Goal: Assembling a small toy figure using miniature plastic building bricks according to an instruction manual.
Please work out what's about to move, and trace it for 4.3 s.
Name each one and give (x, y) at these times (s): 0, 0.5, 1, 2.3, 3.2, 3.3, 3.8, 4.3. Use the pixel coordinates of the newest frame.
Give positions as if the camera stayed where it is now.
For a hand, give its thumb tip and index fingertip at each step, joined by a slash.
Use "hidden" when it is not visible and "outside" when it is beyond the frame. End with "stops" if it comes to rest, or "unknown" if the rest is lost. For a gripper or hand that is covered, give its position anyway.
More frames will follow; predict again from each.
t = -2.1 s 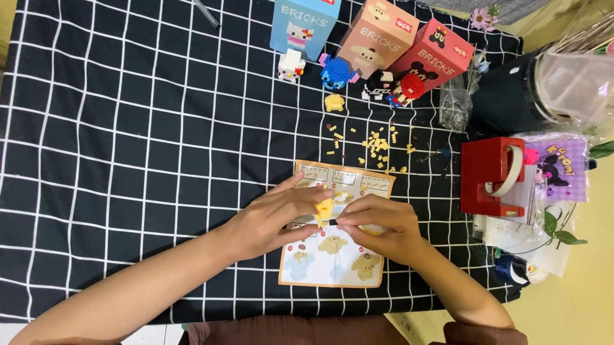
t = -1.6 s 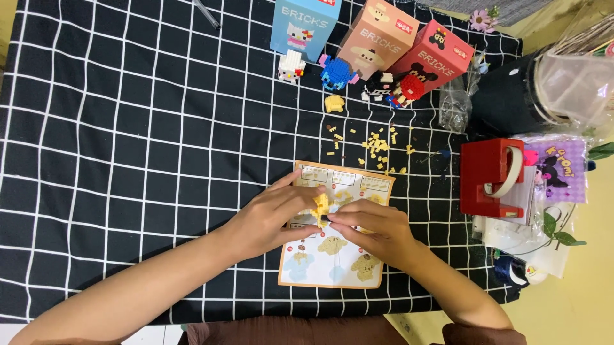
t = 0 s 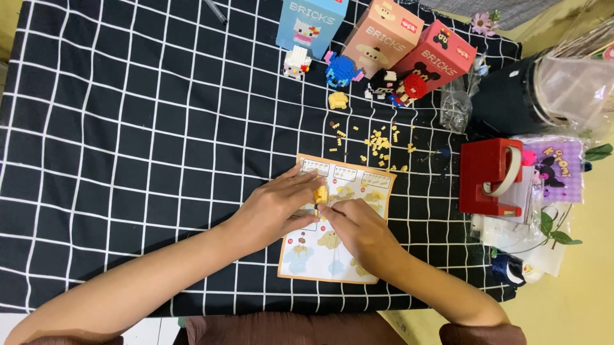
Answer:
small black brick separator tool: (317, 208) (316, 208) (317, 206) (317, 207) (328, 202) (329, 201) (333, 197) (328, 195)
left hand: (321, 218)/(315, 204) (320, 219)/(315, 204) (314, 209)/(315, 203) stops
right hand: (333, 220)/(319, 208) (334, 219)/(320, 208) (329, 213)/(320, 208) (330, 213)/(317, 209) (338, 217)/(327, 210) (346, 212)/(334, 204) (342, 210)/(332, 199) (338, 209)/(328, 197)

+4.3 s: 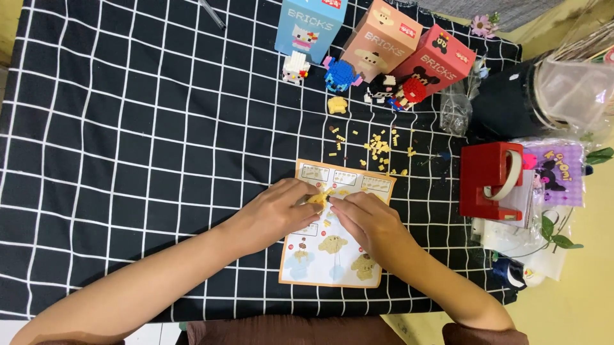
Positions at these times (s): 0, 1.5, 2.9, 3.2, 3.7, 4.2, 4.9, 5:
left hand: (316, 215)/(318, 210) (308, 210)/(319, 208) (307, 208)/(319, 208) (307, 209)/(318, 208) (310, 210)/(322, 206) (320, 221)/(319, 189) (315, 208)/(321, 196) (314, 208)/(321, 194)

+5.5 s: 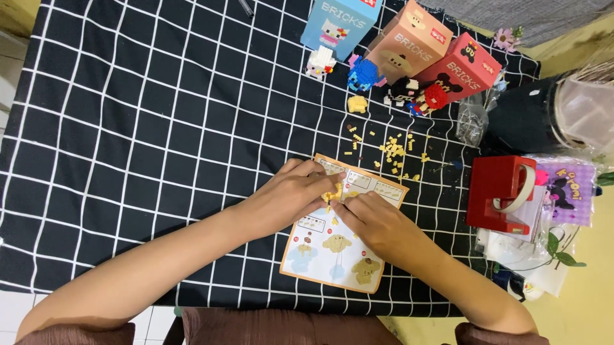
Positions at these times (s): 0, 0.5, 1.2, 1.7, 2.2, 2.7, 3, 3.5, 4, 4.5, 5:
partly built yellow brick figure: (332, 194) (332, 197) (337, 197) (341, 192) (335, 193) (335, 206) (325, 199) (323, 199) (324, 207) (326, 207) (326, 214)
small black brick separator tool: hidden hidden (344, 193) (350, 200) (356, 213) (356, 207) (356, 203) (363, 203) (367, 200) stops
left hand: (325, 204)/(335, 195) (326, 206)/(337, 196) (331, 211)/(348, 195) (331, 202)/(339, 195) (329, 207)/(327, 202) (337, 221)/(344, 202) (330, 213)/(338, 189) (331, 214)/(331, 191) (328, 218)/(338, 200) (327, 219)/(337, 203) (325, 222)/(335, 209)
right hand: (351, 216)/(337, 209) (347, 219)/(337, 211) (355, 203)/(346, 194) (359, 206)/(351, 201) (356, 219)/(354, 210) (350, 215)/(348, 212) (363, 207)/(358, 204) (374, 203)/(368, 198) (375, 231)/(366, 235) (363, 241)/(367, 244) (354, 223)/(350, 222)

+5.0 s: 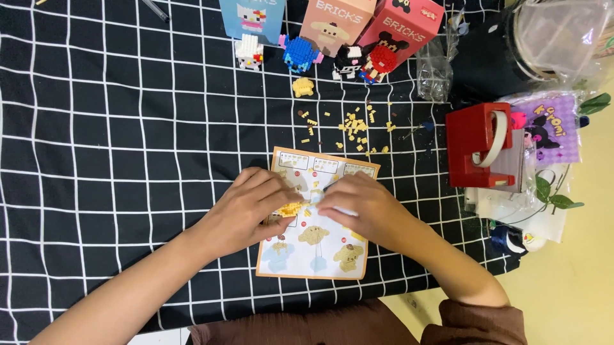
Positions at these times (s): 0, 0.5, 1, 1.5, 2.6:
tiny yellow brick: hidden (306, 212) (306, 209) (318, 202) hidden
left hand: (291, 218)/(298, 202) (290, 217)/(289, 214) (290, 217)/(292, 211) (289, 226)/(293, 185) (291, 230)/(291, 211)
right hand: (324, 212)/(320, 211) (310, 204)/(308, 203) (309, 205)/(307, 205) (323, 204)/(318, 200) (313, 223)/(309, 201)

